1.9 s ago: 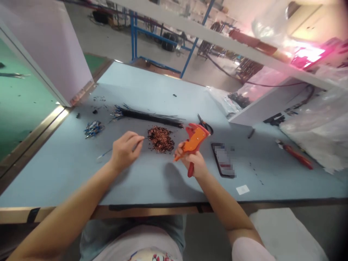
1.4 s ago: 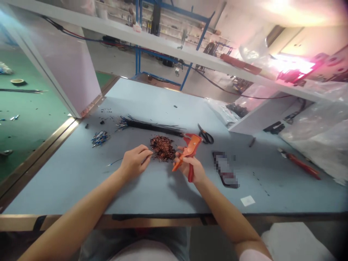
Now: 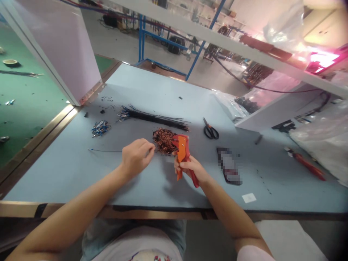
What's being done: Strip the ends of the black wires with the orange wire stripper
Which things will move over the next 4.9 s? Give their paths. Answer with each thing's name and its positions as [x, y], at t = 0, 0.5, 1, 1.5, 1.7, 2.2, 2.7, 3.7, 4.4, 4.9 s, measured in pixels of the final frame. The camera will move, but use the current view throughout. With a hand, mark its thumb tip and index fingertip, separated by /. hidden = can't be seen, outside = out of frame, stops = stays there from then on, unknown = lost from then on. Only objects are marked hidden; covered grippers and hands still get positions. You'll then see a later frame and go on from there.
orange and red wire stripper: [183, 154] [175, 155] [174, 157] [175, 159] [175, 159] [175, 159] [176, 161] [173, 159] [170, 154] [173, 155]
single black wire with blue connector: [121, 151] [121, 155] [123, 154] [125, 154] [126, 154] [127, 154] [127, 154] [118, 153] [119, 153] [125, 153]
left hand: [152, 147]/[153, 150] [149, 144]/[150, 146] [152, 148]/[153, 149] [156, 149]/[157, 151] [156, 150]/[158, 151] [157, 151]/[159, 153] [157, 153]/[159, 155] [146, 141]/[148, 141] [148, 142]/[149, 143] [154, 147]/[155, 148]
right hand: [179, 165]/[174, 155] [174, 163]/[168, 158] [172, 170]/[166, 162] [172, 174]/[167, 166] [171, 174]/[167, 167] [171, 172]/[170, 172] [169, 173]/[177, 180] [181, 175]/[171, 163] [176, 165]/[168, 159] [174, 171]/[169, 161]

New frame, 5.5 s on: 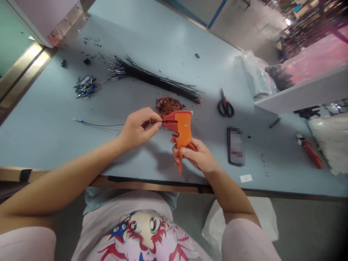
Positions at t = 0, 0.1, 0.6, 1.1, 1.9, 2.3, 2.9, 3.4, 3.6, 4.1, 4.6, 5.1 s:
orange and red wire stripper: [184, 134] [184, 134] [184, 132] [159, 149] [163, 150] stops
single black wire with blue connector: [121, 125] [121, 124] [116, 122] [116, 121] [112, 117] [127, 127] [129, 127] [122, 125] [127, 127] [131, 126] [134, 133] [134, 130]
left hand: [159, 123]/[161, 125] [159, 124]/[160, 125] [154, 117]/[155, 120] [156, 124]/[158, 125] [151, 122]/[154, 122] [165, 138]/[162, 140] [164, 139]/[160, 141] [158, 129]/[156, 133] [165, 136]/[163, 138] [167, 137]/[160, 139] [171, 146]/[167, 148] [162, 143]/[158, 144]
right hand: [180, 149]/[173, 142] [178, 150]/[173, 145] [185, 149]/[175, 139] [161, 158]/[162, 145] [204, 133]/[196, 133] [174, 141]/[173, 136] [179, 138]/[175, 140] [188, 133]/[189, 126] [180, 140]/[180, 132] [180, 140]/[177, 143] [176, 146]/[174, 149] [189, 145]/[185, 149]

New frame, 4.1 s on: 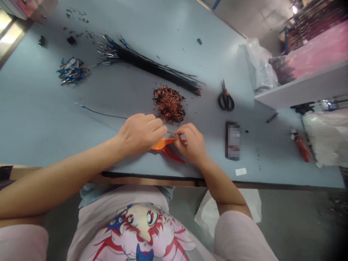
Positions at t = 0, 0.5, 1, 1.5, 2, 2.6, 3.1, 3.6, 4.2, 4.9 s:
orange and red wire stripper: [162, 145] [162, 145] [162, 145] [162, 145] [157, 146] [186, 121] [179, 130] [183, 134] [184, 134] [180, 137]
single black wire with blue connector: [125, 118] [129, 126] [129, 123] [111, 116] [106, 112] [95, 112] [114, 118] [118, 119] [124, 126] [131, 127]
left hand: [165, 131]/[158, 133] [169, 141]/[165, 143] [160, 137]/[156, 139] [154, 117]/[156, 116] [150, 109]/[152, 106] [138, 90]/[141, 94] [157, 116]/[159, 118] [157, 116]/[160, 116] [165, 131]/[168, 133] [165, 136]/[177, 136]
right hand: [178, 134]/[175, 137] [174, 141]/[172, 144] [188, 139]/[184, 144] [186, 125]/[179, 116] [165, 157]/[167, 137] [186, 138]/[178, 128] [180, 142]/[167, 137] [187, 148]/[169, 142] [188, 151]/[171, 144] [188, 151]/[173, 150]

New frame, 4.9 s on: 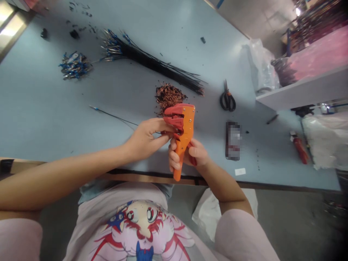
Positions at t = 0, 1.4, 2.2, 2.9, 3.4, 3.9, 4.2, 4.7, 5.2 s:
orange and red wire stripper: [185, 134] [185, 144] [177, 145] [176, 146] [173, 142] [173, 133] [187, 121] [211, 117] [195, 118]
single black wire with blue connector: [133, 123] hidden [148, 123] [148, 124] [150, 125] [142, 125] [138, 121] [135, 119] [133, 117]
right hand: [191, 149]/[175, 148] [184, 138]/[186, 130] [182, 139]/[177, 133] [181, 139]/[175, 138] [179, 138]/[172, 137] [176, 135]/[174, 129] [180, 134]/[181, 126] [195, 124]/[192, 129] [182, 136]/[182, 128]

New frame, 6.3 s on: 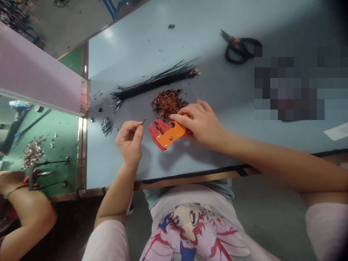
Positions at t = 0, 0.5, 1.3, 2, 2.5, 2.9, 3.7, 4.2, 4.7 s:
orange and red wire stripper: [175, 132] [178, 124] [177, 130] [179, 130] [180, 131] [184, 114] [178, 130] stops
single black wire with blue connector: [130, 131] [133, 131] [135, 137] [131, 141] [132, 142] [127, 136] [123, 142] [127, 142] [128, 143]
left hand: [141, 127]/[142, 124] [144, 128]/[144, 126] [148, 132]/[149, 131] [147, 134]/[149, 134] [147, 134]/[150, 134] [140, 129]/[142, 131] [142, 133]/[141, 134] [144, 134]/[146, 135] [145, 133]/[148, 133]
right hand: [179, 129]/[171, 119] [177, 141]/[171, 139] [175, 146]/[174, 146] [176, 149]/[178, 150] [174, 152]/[189, 155] [179, 133]/[181, 134] [178, 154]/[175, 149] stops

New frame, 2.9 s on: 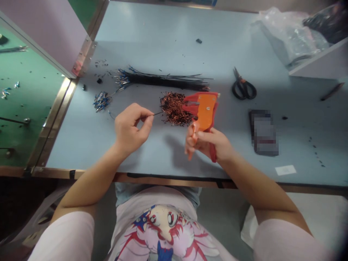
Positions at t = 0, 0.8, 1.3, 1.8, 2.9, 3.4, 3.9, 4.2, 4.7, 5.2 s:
orange and red wire stripper: [204, 120] [194, 132] [193, 135] [194, 135] [194, 136] [202, 120] [197, 124] [194, 122] [190, 122] [195, 132]
single black wire with blue connector: [136, 120] [134, 125] [139, 126] [138, 127] [138, 127] [136, 123] [137, 124] [132, 123] [119, 127] [127, 126]
left hand: [153, 119]/[154, 120] [155, 123]/[159, 123] [158, 124]/[162, 126] [159, 124]/[164, 125] [159, 125]/[165, 125] [153, 118]/[156, 118] [157, 124]/[161, 125] [155, 118]/[158, 118] [149, 112]/[152, 112] [160, 122]/[162, 123]
right hand: [194, 135]/[191, 137] [188, 154]/[183, 149] [186, 154]/[182, 151] [187, 153]/[183, 151] [185, 151]/[194, 159] [199, 134]/[191, 131] [192, 140]/[185, 134] [194, 144]/[190, 129] [189, 140]/[184, 126] [184, 145]/[182, 135]

